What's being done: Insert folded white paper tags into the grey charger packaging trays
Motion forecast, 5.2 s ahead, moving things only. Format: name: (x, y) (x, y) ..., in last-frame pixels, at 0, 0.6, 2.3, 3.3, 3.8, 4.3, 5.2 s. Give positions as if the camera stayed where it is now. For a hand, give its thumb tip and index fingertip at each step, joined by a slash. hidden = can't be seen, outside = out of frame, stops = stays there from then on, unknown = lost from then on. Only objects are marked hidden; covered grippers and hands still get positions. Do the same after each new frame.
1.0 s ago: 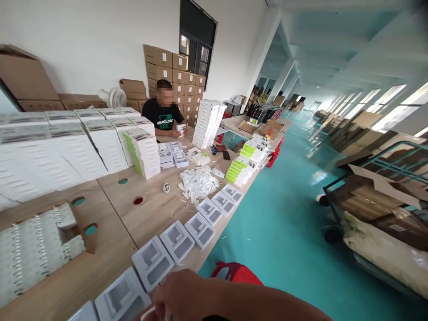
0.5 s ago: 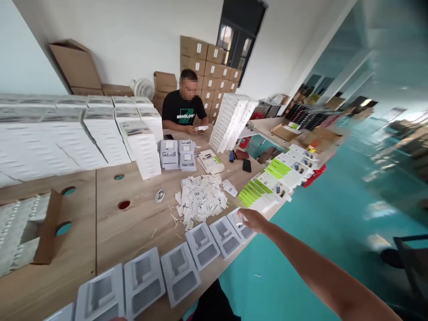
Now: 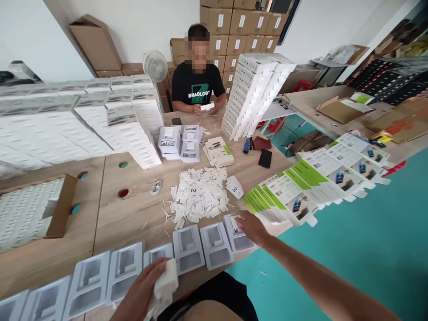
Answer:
left hand: (170, 256)/(174, 256) (177, 256)/(183, 251) outside/(14, 294) unknown
right hand: (242, 226)/(235, 221) (213, 252)/(206, 242) unknown

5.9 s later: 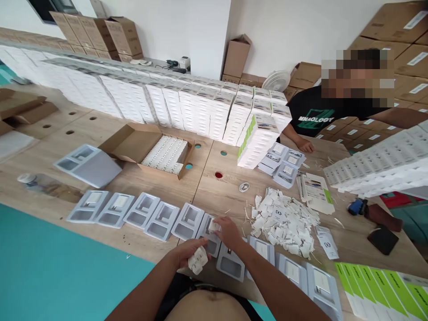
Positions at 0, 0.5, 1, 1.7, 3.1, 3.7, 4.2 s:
white charger plug: hidden hidden hidden (138, 242) (135, 209) hidden hidden
bunch of white chargers: (198, 260) (184, 261) (173, 262) hidden hidden hidden hidden
bunch of white chargers: hidden hidden hidden hidden (176, 167) (107, 221) (112, 228)
left hand: (208, 236)/(210, 247) (192, 232)/(197, 242) (175, 230)/(185, 238) (151, 220)/(165, 226) (99, 221)/(109, 224) (113, 207)/(125, 210) (119, 212)/(126, 219)
right hand: (217, 232)/(213, 223) (195, 258)/(192, 249) (190, 224)/(184, 218) (157, 246)/(155, 240) (178, 168)/(178, 160) (116, 219)/(115, 214) (138, 210)/(136, 205)

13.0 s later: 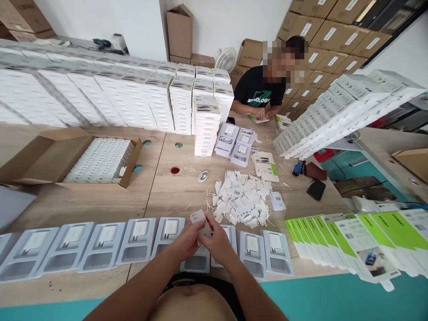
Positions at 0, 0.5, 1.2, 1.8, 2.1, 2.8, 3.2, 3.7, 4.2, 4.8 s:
stack of folded white paper tags: (200, 222) (182, 251) (175, 246) (169, 252) (168, 248) (169, 241) (174, 242) (177, 244) (175, 248) (184, 248)
folded white paper tag: hidden (246, 202) (235, 196) (187, 236) (191, 236) (186, 252) (187, 253) (188, 256) hidden hidden
left hand: (208, 219)/(211, 219) (186, 238)/(195, 236) (179, 236)/(189, 236) (173, 250)/(182, 246) (170, 253)/(179, 244) (179, 245)/(184, 243) (181, 246)/(185, 246) (186, 252)/(184, 254) (179, 246)/(182, 250) (190, 250)/(191, 245)
right hand: (199, 235)/(202, 216) (246, 207)/(249, 205) (234, 196)/(234, 195) (182, 241)/(188, 249) (189, 235)/(186, 233) (191, 250)/(182, 249) (188, 243)/(189, 250) (188, 253)/(188, 258) (201, 261)/(199, 264) (189, 255)/(191, 251)

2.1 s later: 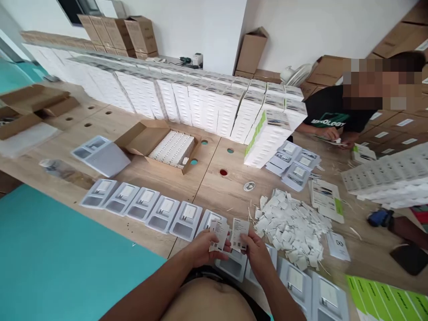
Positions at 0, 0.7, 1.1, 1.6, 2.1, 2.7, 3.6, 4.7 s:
stack of folded white paper tags: (219, 235) (224, 229) (226, 232) (227, 235) (222, 238) (230, 242) stops
folded white paper tag: (239, 235) (235, 246) (235, 247) (235, 251) hidden hidden hidden (236, 260)
left hand: (221, 240)/(227, 236) (234, 236)/(235, 238) (234, 238)/(234, 241) (236, 246)/(231, 247) (228, 238)/(227, 243) (238, 247)/(236, 243) (241, 246)/(238, 243) (243, 252)/(238, 250)
right hand: (240, 233)/(234, 229) (242, 247)/(233, 242) (239, 239)/(236, 245) (238, 248)/(235, 253) (236, 264)/(233, 266) (235, 250)/(235, 248) (242, 250)/(241, 250) (244, 252)/(240, 255)

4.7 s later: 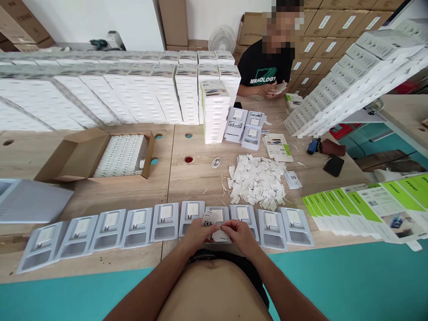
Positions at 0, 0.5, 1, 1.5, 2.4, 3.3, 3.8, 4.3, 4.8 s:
stack of folded white paper tags: (211, 224) (216, 222) (214, 223) (228, 234) (278, 237) (224, 236) (228, 241) (228, 239) (253, 232)
folded white paper tag: (220, 235) (238, 231) (243, 231) (245, 231) (245, 231) (245, 231) (245, 231) (245, 231) hidden
folded white paper tag: hidden hidden hidden hidden (290, 248) (274, 233) (276, 235) (275, 237) hidden
left hand: (221, 226)/(218, 226) (221, 228)/(220, 231) (222, 224)/(220, 223) (233, 233)/(233, 233) (282, 242)/(278, 243) (219, 241)/(227, 239) (221, 245)/(229, 243) (224, 245)/(232, 238) (266, 239)/(258, 233)
right hand: (222, 226)/(221, 229) (242, 229)/(240, 230) (250, 232)/(249, 228) (242, 239)/(239, 239) (294, 239)/(291, 245) (278, 231)/(277, 234) (247, 246)/(244, 236) (282, 237)/(277, 237) (271, 243)/(262, 240)

